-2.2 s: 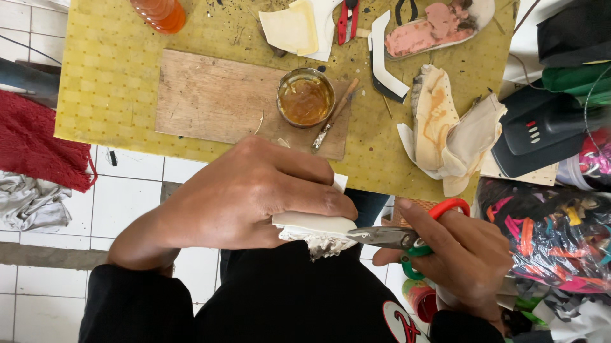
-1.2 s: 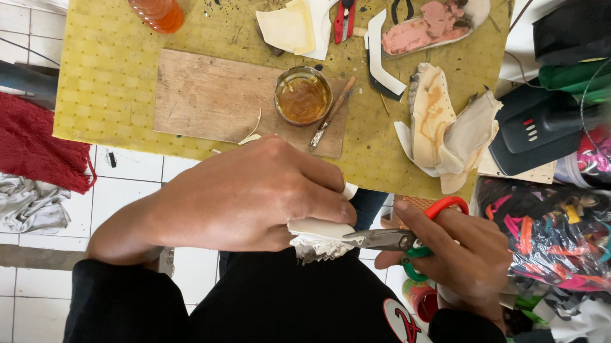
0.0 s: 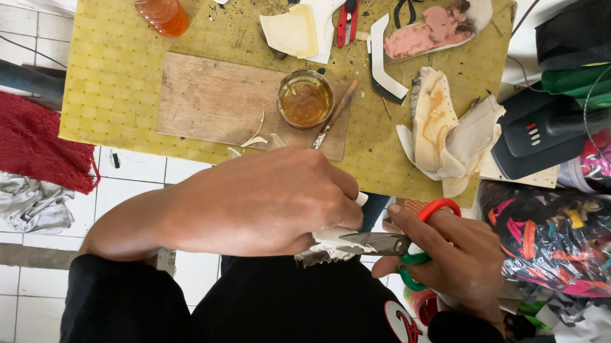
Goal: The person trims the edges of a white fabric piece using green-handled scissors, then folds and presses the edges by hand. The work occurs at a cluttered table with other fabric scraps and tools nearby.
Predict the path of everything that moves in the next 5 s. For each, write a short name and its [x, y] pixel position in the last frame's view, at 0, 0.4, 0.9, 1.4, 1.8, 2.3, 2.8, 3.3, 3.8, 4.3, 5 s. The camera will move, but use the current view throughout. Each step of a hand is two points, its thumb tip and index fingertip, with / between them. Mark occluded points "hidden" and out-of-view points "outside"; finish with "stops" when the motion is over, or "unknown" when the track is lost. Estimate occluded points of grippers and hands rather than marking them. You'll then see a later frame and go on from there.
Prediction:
scissors with green and red handles: [401, 245] [401, 247] [399, 249] [398, 244] [394, 243] [458, 220] [365, 146] [375, 127] [466, 194] [408, 237] [381, 243]
white shoe toe piece with cream tongue: [331, 243] [335, 252] [340, 254] [338, 253] [340, 252] [347, 218] [336, 234] [331, 184] [361, 190] [319, 232] [265, 209]
left hand: [315, 211]/[315, 226] [324, 214]/[321, 229] [321, 217]/[328, 233] [325, 220]/[334, 233] [330, 214]/[329, 231] [330, 183]/[375, 201] [349, 220]/[372, 213] [328, 177]/[323, 139] [322, 241]/[329, 242] [290, 265]/[310, 239] [312, 243]/[302, 231]
right hand: [371, 266]/[393, 211] [371, 255]/[397, 211] [368, 260]/[394, 213] [368, 254]/[395, 210] [366, 250]/[391, 207] [422, 245]/[431, 195] [364, 198]/[349, 158] [350, 178]/[349, 121] [391, 213]/[449, 176] [347, 243]/[379, 225] [315, 237]/[361, 223]

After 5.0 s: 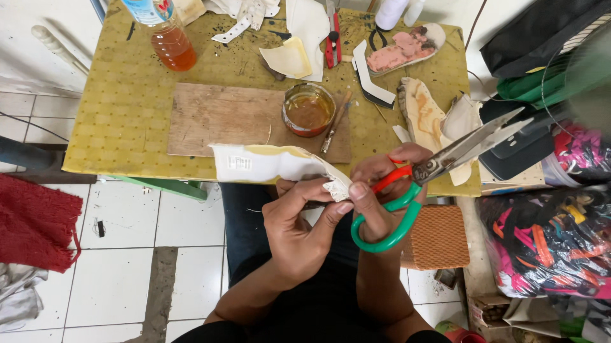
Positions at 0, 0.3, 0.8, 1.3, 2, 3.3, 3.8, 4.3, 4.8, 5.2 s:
scissors with green and red handles: [422, 171] [393, 146] [392, 140] [399, 138] [401, 130] [391, 155] [399, 150] [381, 156] [388, 160] [389, 155]
white shoe toe piece with cream tongue: [296, 169] [304, 154] [303, 153] [313, 154] [309, 157] [311, 153] [316, 154] [313, 152] [309, 176] [324, 178]
left hand: [348, 200]/[336, 190] [344, 190]/[333, 184] [340, 176]/[326, 170] [350, 182]/[335, 174] [331, 173]/[311, 153] [321, 173]/[307, 161] [325, 174]/[313, 161] [307, 168]/[302, 141] [320, 202]/[313, 170] [287, 206]/[314, 175]
right hand: [353, 184]/[396, 162] [365, 164]/[386, 130] [345, 148]/[377, 126] [357, 150]/[385, 128] [359, 144]/[377, 118] [352, 162]/[377, 135] [356, 158]/[384, 128] [351, 164]/[364, 126] [351, 181]/[369, 133] [357, 189]/[367, 141]

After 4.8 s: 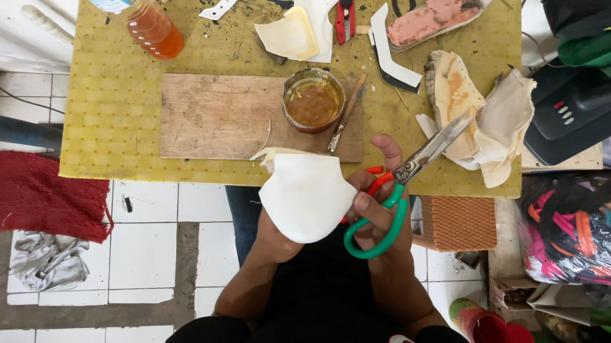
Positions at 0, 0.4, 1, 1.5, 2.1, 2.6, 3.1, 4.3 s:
scissors with green and red handles: [402, 174] [405, 165] [415, 163] [405, 168] [384, 151] [376, 159] [373, 151] [356, 163]
white shoe toe piece with cream tongue: [305, 193] [326, 190] [339, 190] [329, 187] [319, 174] [328, 177] [333, 178] [303, 181]
left hand: [318, 225]/[310, 188] [279, 233]/[313, 191] [314, 196]/[317, 194] [328, 203]/[326, 192] [311, 180]/[309, 186] [316, 173]/[322, 180] [319, 166]/[333, 168] [278, 157]/[306, 146]
right hand: [355, 201]/[381, 137] [364, 205]/[379, 145] [375, 190]/[396, 139] [352, 197]/[376, 145] [346, 176]/[363, 132] [339, 179]/[362, 140] [349, 169]/[354, 149] [318, 212]/[328, 144]

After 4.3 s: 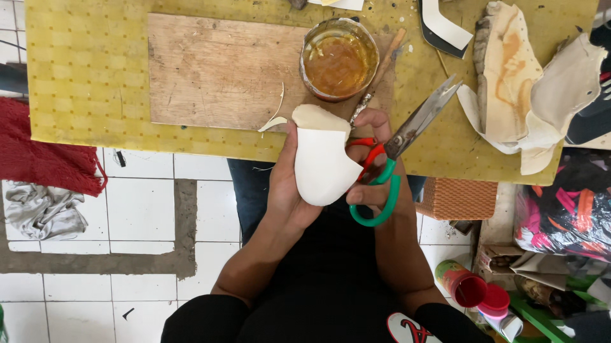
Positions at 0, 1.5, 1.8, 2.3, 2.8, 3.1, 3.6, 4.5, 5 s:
scissors with green and red handles: [393, 149] [399, 156] [428, 154] [440, 167] [460, 172] [463, 166] [453, 161] [424, 184] [444, 172]
white shoe toe piece with cream tongue: [323, 160] [324, 158] [352, 159] [362, 169] [376, 187] [372, 184] [361, 190] [358, 210] [373, 197]
left hand: [295, 131]/[329, 119] [284, 125]/[325, 109] [307, 151]/[346, 135] [319, 158]/[353, 147] [338, 167]/[340, 184] [330, 167]/[340, 179] [342, 207]/[326, 201] [361, 222]/[360, 216] [379, 225]/[364, 221]
right hand: [343, 203]/[359, 121] [344, 196]/[371, 128] [376, 193]/[406, 119] [388, 206]/[421, 139] [414, 202]/[448, 144] [413, 192]/[445, 144] [409, 188]/[432, 141] [389, 221]/[396, 161] [397, 200]/[432, 132]

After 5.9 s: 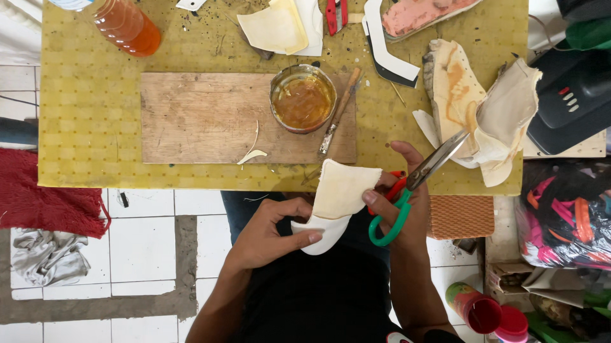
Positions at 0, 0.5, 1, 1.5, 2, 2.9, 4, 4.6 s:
scissors with green and red handles: [411, 183] [395, 183] [405, 182] [414, 184] [405, 185] [368, 129] [413, 50] [413, 50]
white shoe toe piece with cream tongue: [332, 212] [326, 213] [327, 213] [322, 207] [268, 201] [190, 101] [170, 94] [170, 94]
cream fabric piece with yellow glued edge: [273, 28] [273, 28] [273, 28] [273, 28] [273, 28] [273, 28] [244, 5] outside
left hand: [322, 236]/[318, 227] [315, 243]/[313, 227] [312, 242]/[312, 223] [300, 232]/[302, 218] [254, 209]/[260, 189] [178, 114]/[180, 93] [121, 142]/[122, 141] outside
right hand: [366, 196]/[397, 147] [359, 196]/[389, 147] [365, 195]/[397, 145] [364, 197]/[395, 146] [370, 194]/[392, 142] [396, 162]/[395, 128] [267, 8]/[262, 17] outside

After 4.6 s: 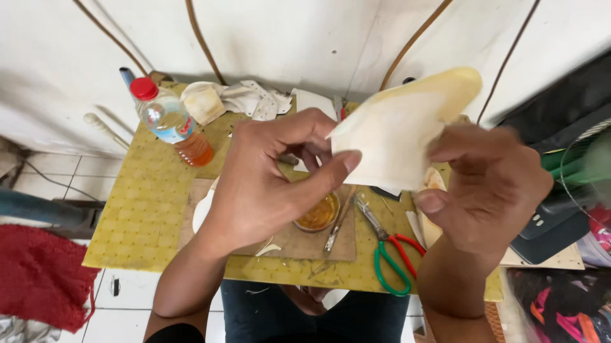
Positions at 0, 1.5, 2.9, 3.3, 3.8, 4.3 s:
cream fabric piece with yellow glued edge: [399, 131] [350, 117] [351, 128] [354, 136] [380, 155] [428, 153]
left hand: [358, 158]/[347, 164] [392, 131]/[378, 112] [395, 138]/[362, 100] [401, 137]/[372, 105] [407, 197]/[385, 80] [392, 152]/[416, 110]
right hand: [422, 182]/[440, 154] [402, 157]/[417, 123] [394, 169]/[395, 161] [416, 168]/[405, 141] [420, 145]/[422, 133] [433, 141]/[465, 89]

